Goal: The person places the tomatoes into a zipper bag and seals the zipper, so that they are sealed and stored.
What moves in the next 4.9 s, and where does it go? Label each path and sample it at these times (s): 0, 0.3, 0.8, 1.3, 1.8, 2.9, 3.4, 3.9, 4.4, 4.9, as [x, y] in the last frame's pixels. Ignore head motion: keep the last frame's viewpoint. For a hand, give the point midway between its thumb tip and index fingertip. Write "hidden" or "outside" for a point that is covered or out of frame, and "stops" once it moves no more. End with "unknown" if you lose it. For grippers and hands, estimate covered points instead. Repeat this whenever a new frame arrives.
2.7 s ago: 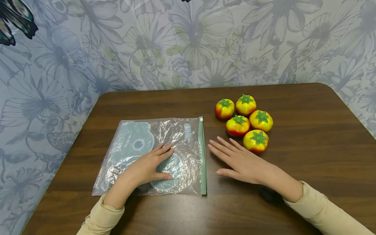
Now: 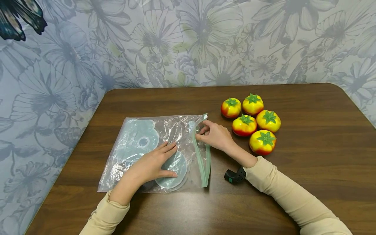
left hand: [177, 162] [177, 162] [176, 160] [193, 140] [206, 158] [203, 171] [203, 164] [196, 155] [191, 155] [185, 147]
right hand: [197, 131] [197, 130] [199, 127] [199, 128] [199, 128] [199, 128] [200, 129] [201, 144] [202, 149] unknown

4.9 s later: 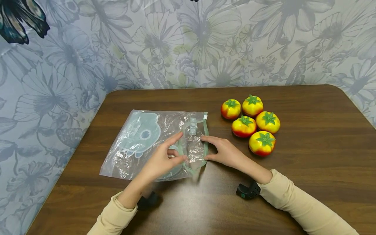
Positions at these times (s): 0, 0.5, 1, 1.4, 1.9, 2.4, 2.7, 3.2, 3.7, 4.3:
left hand: [185, 146] [182, 143] [179, 141] [181, 141] [182, 143] stops

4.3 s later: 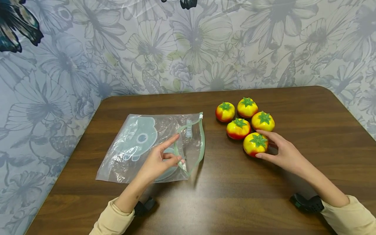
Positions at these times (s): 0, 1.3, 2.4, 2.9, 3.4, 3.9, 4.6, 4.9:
yellow-red tomato: [256, 145] [258, 138] [214, 132] [198, 136] [194, 139] [193, 144] [186, 143] [182, 142]
right hand: [258, 145] [261, 138] [216, 131] [199, 135] [195, 137] [195, 143] [186, 142] [181, 143]

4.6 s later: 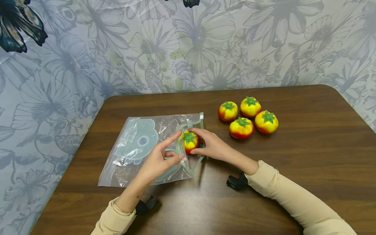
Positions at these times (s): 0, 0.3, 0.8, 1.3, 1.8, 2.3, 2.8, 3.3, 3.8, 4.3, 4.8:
yellow-red tomato: [189, 142] [185, 141] [185, 141] [184, 142] [178, 141] [172, 144] [169, 147] stops
right hand: [189, 141] [184, 142] [186, 141] [189, 140] [183, 141] [182, 143] [182, 146] [183, 145] [201, 141] [223, 133] [255, 119]

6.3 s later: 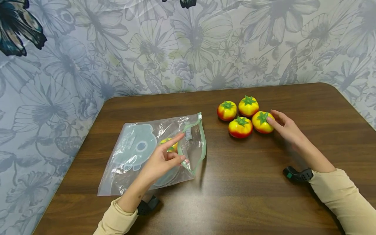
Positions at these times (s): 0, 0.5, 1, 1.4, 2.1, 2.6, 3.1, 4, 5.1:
yellow-red tomato: [263, 122] [262, 123] [262, 123] [263, 123] [265, 119] [262, 118] [259, 119] [238, 125] [214, 134]
right hand: [271, 114] [269, 114] [267, 116] [264, 119] [267, 114] [263, 114] [260, 115] [238, 121] [213, 132]

